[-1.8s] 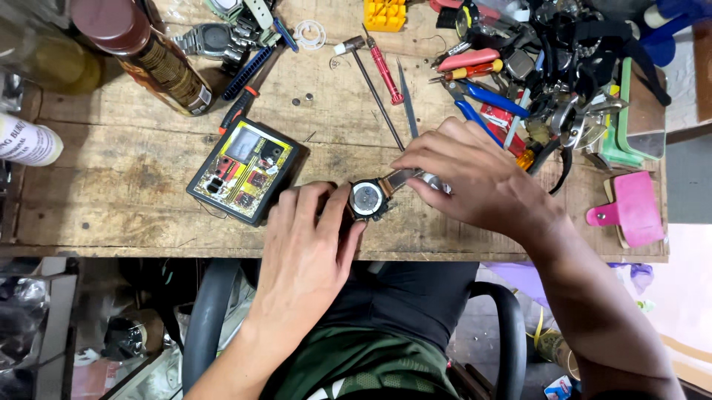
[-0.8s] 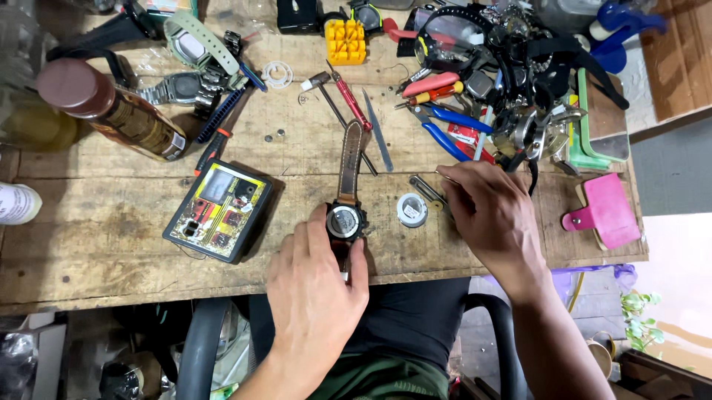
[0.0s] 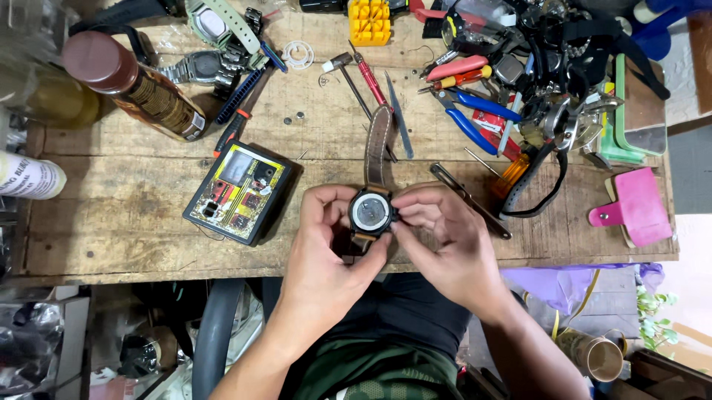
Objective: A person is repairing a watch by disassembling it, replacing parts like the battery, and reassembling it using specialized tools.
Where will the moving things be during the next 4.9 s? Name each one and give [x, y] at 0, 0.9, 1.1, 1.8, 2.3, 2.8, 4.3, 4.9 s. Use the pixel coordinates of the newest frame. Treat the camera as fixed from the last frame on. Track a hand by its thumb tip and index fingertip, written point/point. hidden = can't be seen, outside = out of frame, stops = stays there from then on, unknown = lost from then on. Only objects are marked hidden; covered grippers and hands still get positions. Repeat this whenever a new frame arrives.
black wristwatch with brown leather strap: [370, 212] [375, 205] [372, 203] [368, 193] [373, 202] [373, 192] stops
thin silver precision screwdriver: [482, 162] [485, 159] [476, 157] [352, 184] [366, 175] [373, 177] [382, 188] [381, 187]
left hand: [387, 238]/[357, 200] [396, 230]/[358, 193] [385, 227]/[356, 189] [362, 196]/[362, 192] [368, 191]/[374, 181] [375, 196]/[376, 181] [375, 201]/[384, 183] [377, 199]/[382, 181]
right hand: [395, 229]/[398, 203] [491, 175]/[498, 160] [498, 175]/[497, 161] [401, 207]/[412, 204] [392, 204]/[394, 198] [395, 204]/[398, 201] [390, 202]/[398, 200] [391, 201]/[395, 195]

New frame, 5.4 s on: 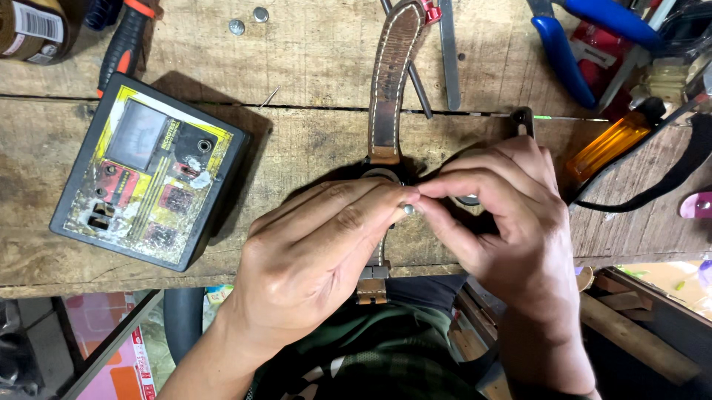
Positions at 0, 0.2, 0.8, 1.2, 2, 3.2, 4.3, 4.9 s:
black wristwatch with brown leather strap: [383, 182] [382, 183] [382, 182] [382, 180] [365, 181] [403, 198] [394, 192] [406, 195]
thin silver precision screwdriver: [407, 208] [406, 208] [406, 209] [405, 207] [334, 181] [324, 163] stops
watch movement with white dial: hidden hidden hidden hidden [365, 181] [404, 198] [394, 192] [406, 195]
left hand: [395, 216]/[407, 189] [394, 218]/[408, 189] [393, 216]/[403, 191] [392, 215]/[401, 189] [325, 202]/[327, 180] [389, 230]/[390, 180] [381, 215]/[372, 167] [386, 220]/[382, 157]
right hand: [410, 196]/[424, 192] [409, 203]/[420, 186] [421, 215]/[433, 169] [415, 200]/[424, 200] [406, 193]/[412, 178] [468, 197]/[462, 185] [443, 197]/[453, 186] [458, 198]/[453, 206]

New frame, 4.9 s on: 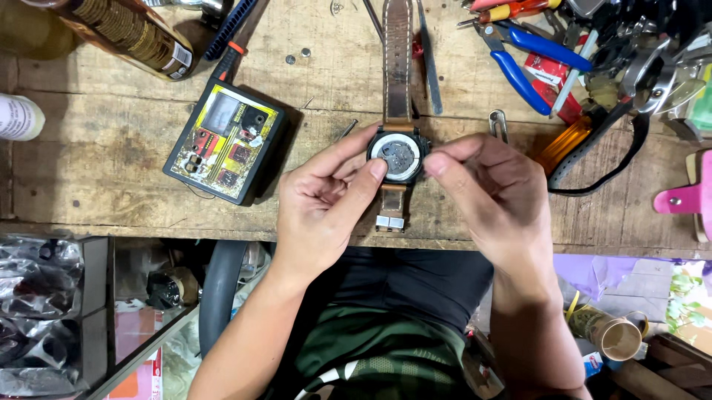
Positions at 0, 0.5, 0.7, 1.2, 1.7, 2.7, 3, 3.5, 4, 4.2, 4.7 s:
black wristwatch with brown leather strap: [396, 156] [396, 158] [395, 157] [393, 156] [397, 160] [394, 171] [393, 160] stops
thin silver precision screwdriver: [347, 130] [347, 130] [347, 130] [347, 130] [347, 130] [347, 130] [347, 130] [343, 134] [356, 131] [366, 143] [371, 149]
watch movement with white dial: [396, 156] [396, 158] [395, 157] [393, 156] [397, 160] [394, 171] [393, 160] stops
left hand: [381, 169]/[379, 128] [383, 169]/[381, 130] [381, 170]/[379, 131] [379, 170]/[379, 133] [380, 171]/[381, 134] [375, 186]/[374, 142] [382, 169]/[380, 143] [340, 157]/[335, 149] [353, 139]/[348, 129] [371, 153]/[360, 143] [373, 156]/[369, 146]
right hand: [434, 158]/[432, 166] [441, 159]/[440, 155] [429, 166]/[430, 164] [433, 163]/[432, 158] [449, 121]/[464, 109] [427, 182]/[428, 174] [420, 169]/[420, 166] [421, 174]/[421, 167] [421, 168]/[421, 169] stops

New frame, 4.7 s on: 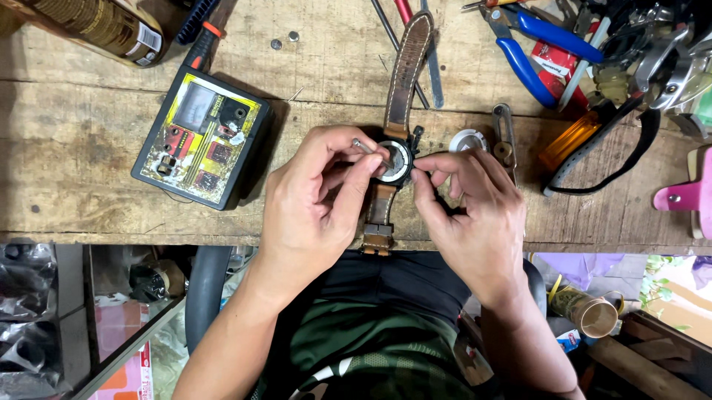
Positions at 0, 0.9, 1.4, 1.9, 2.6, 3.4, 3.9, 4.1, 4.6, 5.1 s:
black wristwatch with brown leather strap: [392, 161] [394, 158] [395, 146] [397, 146] [398, 149] [392, 161] [378, 176] [373, 180] [365, 183] [367, 183]
thin silver precision screwdriver: [369, 152] [381, 168] [393, 154] [395, 155] [396, 161] [344, 150] [328, 170] [316, 180] [323, 196] [329, 200]
watch movement with white dial: [392, 161] hidden hidden hidden hidden [392, 161] [378, 176] [373, 180] [365, 183] [367, 183]
left hand: [373, 161]/[368, 150] [384, 179]/[396, 161] [390, 173]/[412, 157] [387, 175]/[412, 157] [389, 175]/[411, 166] [352, 168]/[345, 154] [341, 199]/[332, 196] [346, 209]/[334, 211] [350, 222]/[336, 225] [355, 226]/[342, 224]
right hand: [420, 167]/[420, 169] [422, 169]/[421, 169] [424, 170]/[427, 170] [422, 170]/[437, 180] [419, 172]/[440, 184] [424, 168]/[427, 175] [406, 189]/[409, 192] [394, 194]/[401, 196] [384, 198]/[393, 200] [383, 199]/[392, 201]

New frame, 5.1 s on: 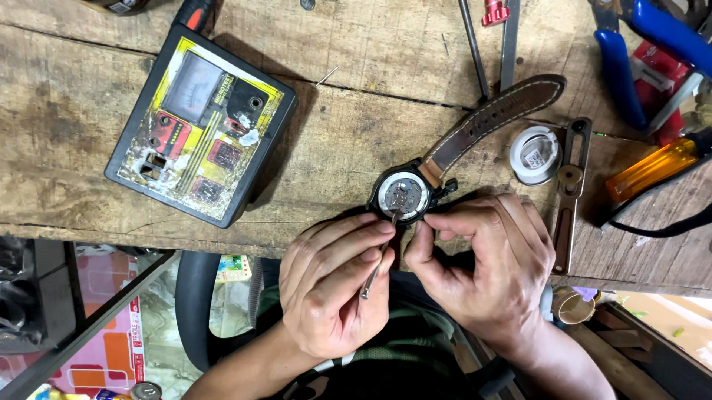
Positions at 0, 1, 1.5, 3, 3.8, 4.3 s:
black wristwatch with brown leather strap: [403, 196] [406, 193] [407, 192] [416, 193] stops
thin silver precision screwdriver: [378, 259] [411, 263] [430, 265] [423, 244] [387, 240] [372, 212]
watch movement with white dial: [403, 196] [406, 193] [407, 192] [416, 193] stops
left hand: [389, 257]/[374, 256] [414, 251]/[412, 243] [414, 256]/[427, 232] [416, 250]/[425, 219] [401, 242]/[400, 223] [383, 223]/[385, 203]
right hand: [420, 217]/[433, 223] [426, 223]/[439, 224] [431, 219]/[443, 223] [442, 219]/[446, 221] [436, 220]/[445, 222] [435, 216]/[445, 220]

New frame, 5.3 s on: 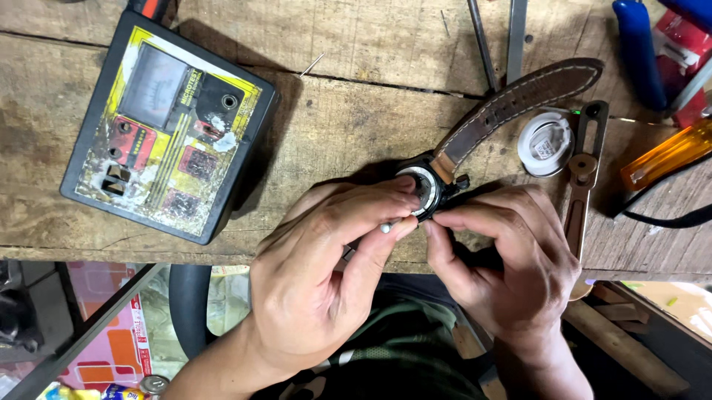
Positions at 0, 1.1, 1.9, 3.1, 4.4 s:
black wristwatch with brown leather strap: [415, 190] [418, 188] [448, 167] [442, 205] [434, 180]
thin silver precision screwdriver: [389, 226] [455, 256] [454, 224] [364, 185] [356, 126]
watch movement with white dial: [415, 190] [415, 187] [442, 163] [439, 196] [461, 225]
left hand: [396, 228]/[400, 210] [435, 250]/[446, 228] [448, 220]/[458, 197] [365, 194]/[361, 181] [446, 220]/[391, 143]
right hand: [430, 214]/[441, 218] [434, 210]/[443, 215] [509, 209]/[528, 209] [423, 220]/[478, 173] [494, 233]/[518, 202]

